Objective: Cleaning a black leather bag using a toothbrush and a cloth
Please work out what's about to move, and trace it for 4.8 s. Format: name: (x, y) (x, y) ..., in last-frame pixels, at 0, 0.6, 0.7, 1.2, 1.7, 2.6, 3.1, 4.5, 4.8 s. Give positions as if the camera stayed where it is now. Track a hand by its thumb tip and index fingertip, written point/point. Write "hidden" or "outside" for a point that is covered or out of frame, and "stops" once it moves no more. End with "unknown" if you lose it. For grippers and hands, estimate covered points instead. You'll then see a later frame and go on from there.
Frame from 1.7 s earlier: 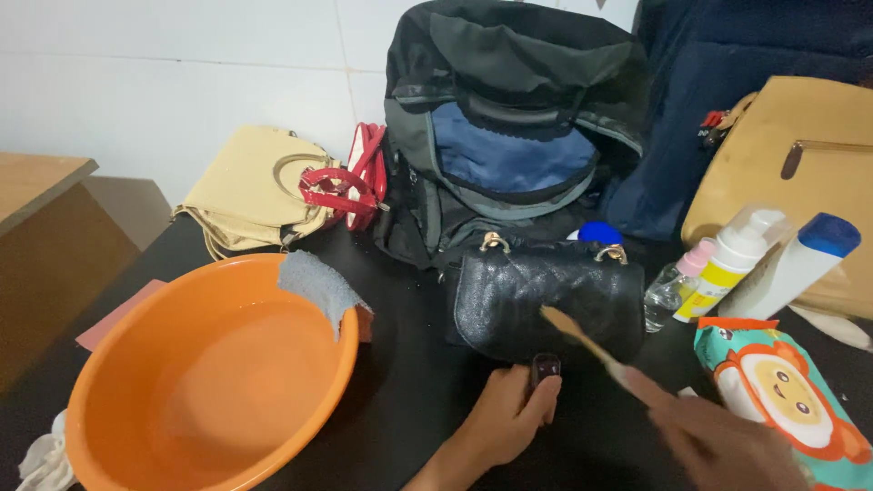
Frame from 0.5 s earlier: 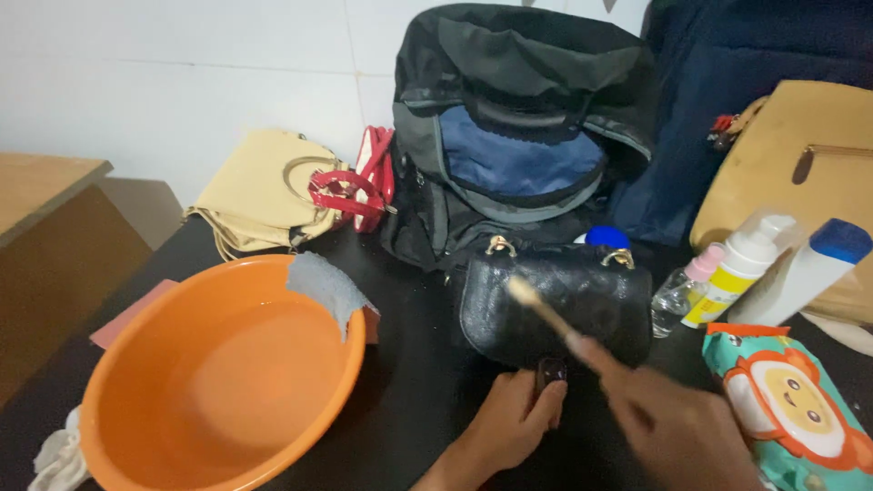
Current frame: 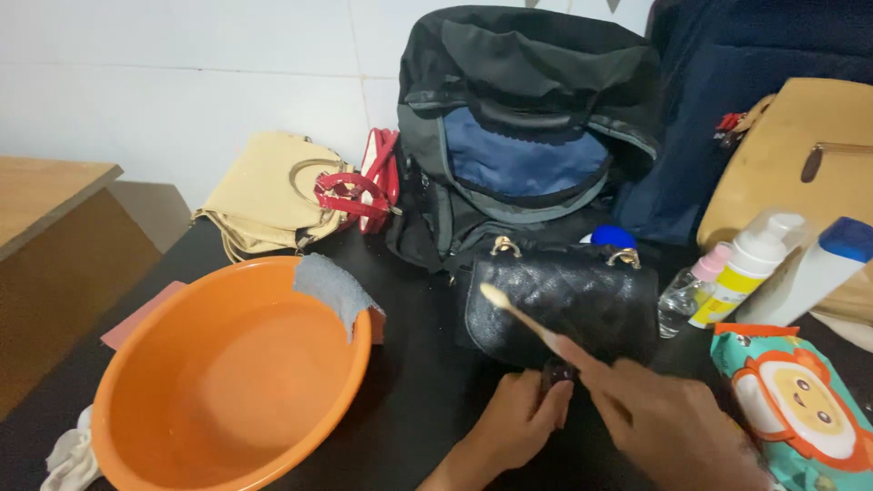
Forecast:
toothbrush: (554, 341) (578, 344) (588, 329) (619, 345) (595, 363) (689, 390) (682, 362) (646, 407) (611, 375)
right hand: (605, 388)/(568, 336) (623, 388)/(588, 341) (630, 379)/(597, 332) (672, 395)/(628, 349) (649, 409)/(612, 363) (714, 419)/(700, 389) (705, 420)/(694, 372) (706, 460)/(654, 404) (681, 415)/(625, 365)

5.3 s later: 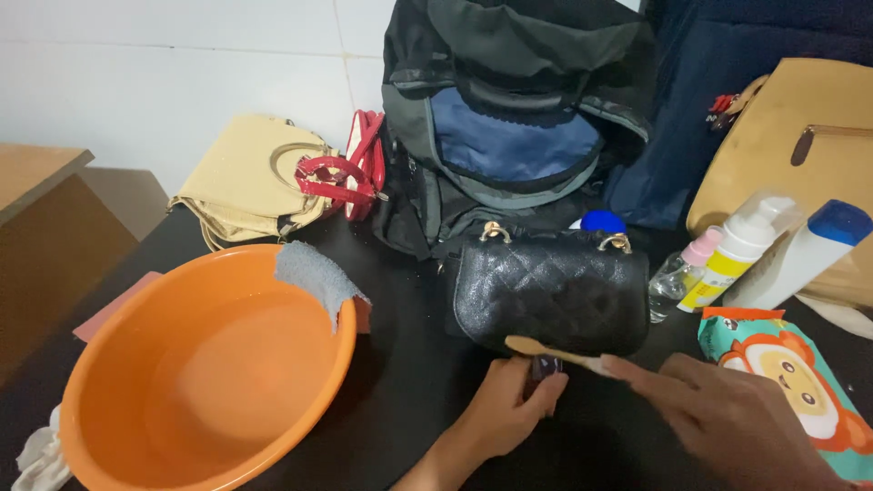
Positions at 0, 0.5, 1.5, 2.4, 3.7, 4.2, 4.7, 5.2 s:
toothbrush: (597, 364) (598, 345) (625, 376) (638, 416) (611, 412) (601, 397) (608, 343) (610, 316)
left hand: (565, 380)/(549, 404) (564, 374)/(553, 401) (582, 414)/(554, 407) (580, 422)/(557, 406) (578, 417)/(555, 401) (573, 391)/(555, 406) stops
right hand: (664, 391)/(611, 351) (664, 366)/(612, 340) (679, 425)/(634, 371) (691, 466)/(646, 413) (654, 436)/(625, 406) (653, 435)/(616, 392) (685, 369)/(627, 338) (685, 320)/(617, 306)

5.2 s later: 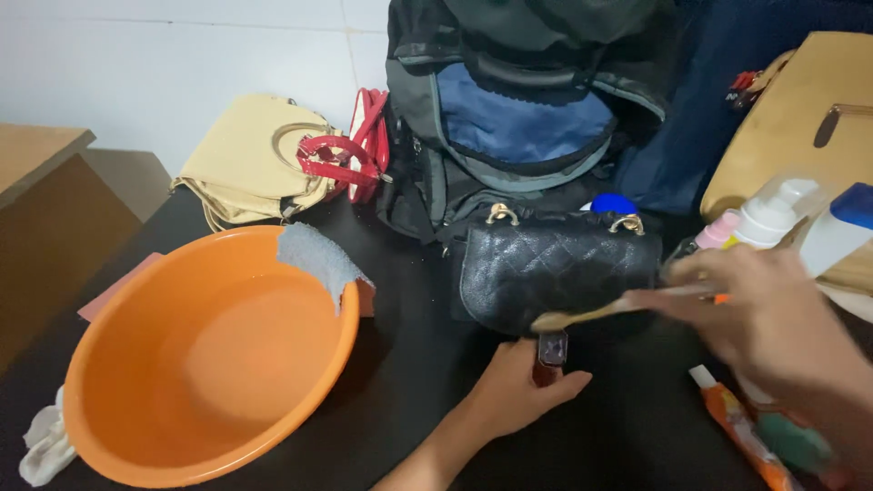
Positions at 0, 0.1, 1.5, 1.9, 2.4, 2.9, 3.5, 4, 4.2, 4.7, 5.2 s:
toothbrush: (625, 303) (600, 316) (633, 288) (677, 333) (721, 352) (863, 353) (709, 396) (706, 408) stops
left hand: (586, 380)/(563, 384) (585, 379)/(565, 381) (584, 377)/(563, 378) (589, 379)/(561, 388) (591, 380)/(560, 390) (586, 372)/(568, 385) (585, 364)/(563, 392) (582, 360)/(561, 395) (578, 352)/(563, 394) (576, 344)/(563, 388) (549, 347)/(540, 370)
right hand: (704, 307)/(632, 293) (675, 300)/(604, 295) (712, 299)/(650, 280) (738, 354)/(682, 320) (754, 375)/(718, 347) (842, 375)/(826, 342) (706, 426)/(718, 429) (702, 416)/(722, 399) (746, 421)/(741, 407) (734, 427)/(727, 399) (477, 367)/(451, 335)

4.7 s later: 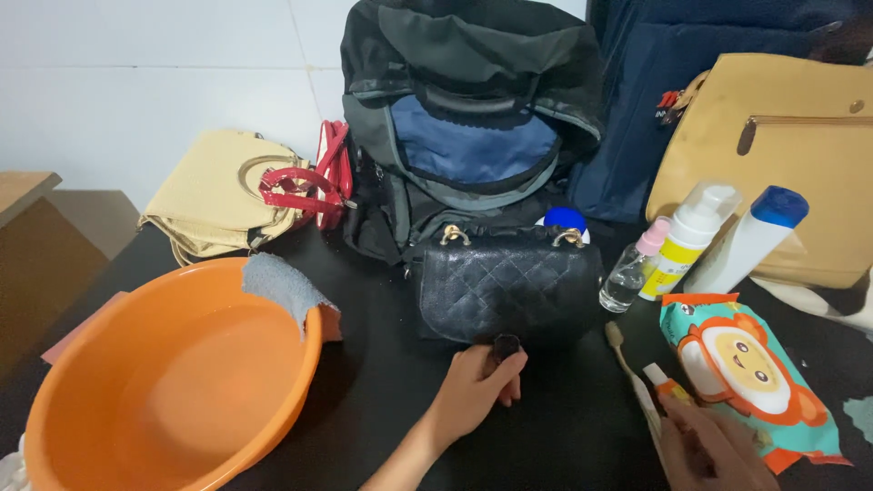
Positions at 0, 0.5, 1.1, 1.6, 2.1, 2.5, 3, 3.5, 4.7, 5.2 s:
grey and pink cloth: (286, 288) (286, 288) (298, 273) (362, 291) (579, 254) (550, 280) (537, 308) (555, 307) (486, 330) (528, 244)
black quilted leather bag: (507, 292) (507, 287) (504, 286) (519, 287) (503, 288) (492, 286) (488, 289) (483, 287) (498, 286) (498, 293)
left hand: (524, 352)/(515, 394) (506, 356)/(500, 380) (514, 345)/(504, 394) (503, 355)/(505, 365) (514, 352)/(515, 385) (511, 351)/(511, 393) (505, 351)/(511, 395) (474, 335)/(514, 381) (498, 368)/(504, 404) (505, 365)/(512, 389)
right hand: (674, 420)/(664, 394) (418, 379)/(391, 350) (302, 252)/(325, 284) (382, 326)/(393, 268) (629, 309)/(610, 244) (558, 341)/(529, 294) (554, 356)/(515, 314) (592, 273)/(579, 248) (496, 337)/(484, 318) (557, 256)/(567, 201)

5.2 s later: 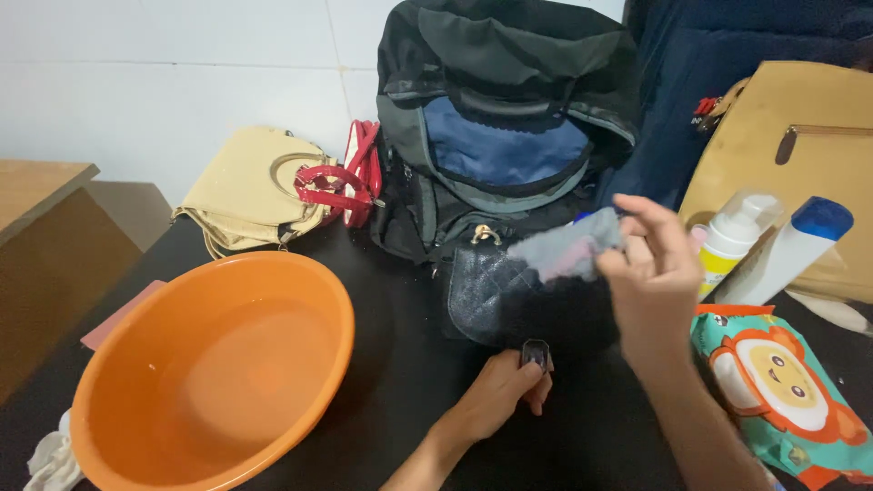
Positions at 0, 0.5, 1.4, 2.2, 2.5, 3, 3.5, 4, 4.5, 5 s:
grey and pink cloth: (570, 248) (534, 267) (507, 235) (458, 300) (462, 348) (469, 271) (446, 328) (234, 422) (284, 369) (270, 390)
black quilted leather bag: (535, 296) (529, 300) (532, 298) (550, 291) (542, 291) (577, 283) (546, 287) (540, 298) stops
left hand: (541, 368)/(547, 393) (556, 373)/(547, 403) (557, 404)/(551, 391) (552, 407)/(554, 382) (560, 400)/(560, 365) (557, 365)/(545, 400) (555, 358)/(545, 392) (548, 360)/(538, 398) stops
right hand: (601, 260)/(614, 206) (544, 289)/(538, 256) (525, 229)/(538, 213) (483, 309)/(457, 286) (477, 354)/(459, 342) (494, 274)/(478, 260) (456, 338)/(455, 341) (250, 422)/(248, 406) (254, 379)/(274, 346) (296, 389)/(285, 388)

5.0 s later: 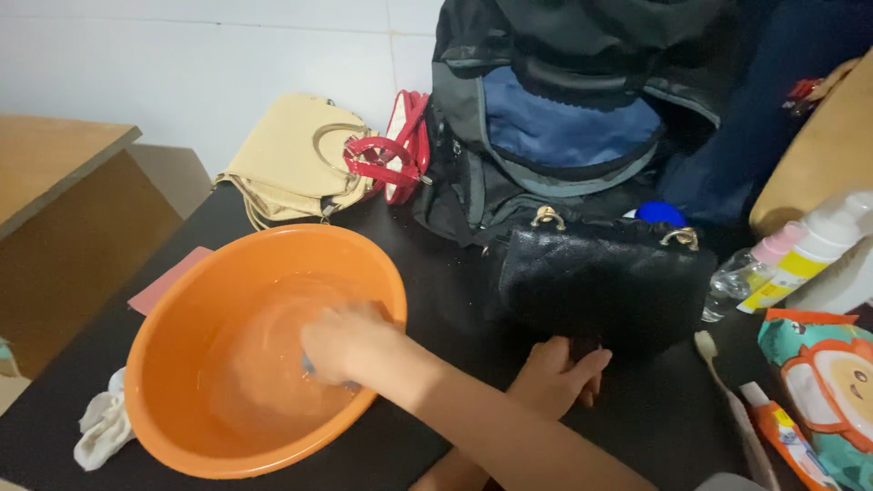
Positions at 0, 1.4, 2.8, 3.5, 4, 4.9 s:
grey and pink cloth: (314, 364) (315, 270) (318, 302) (314, 291) (317, 299) (310, 280)
right hand: (340, 365)/(327, 363) (261, 254)/(317, 294) (294, 248)/(294, 293) (267, 256)/(325, 284) (281, 297)/(268, 283) (307, 246)/(328, 291)

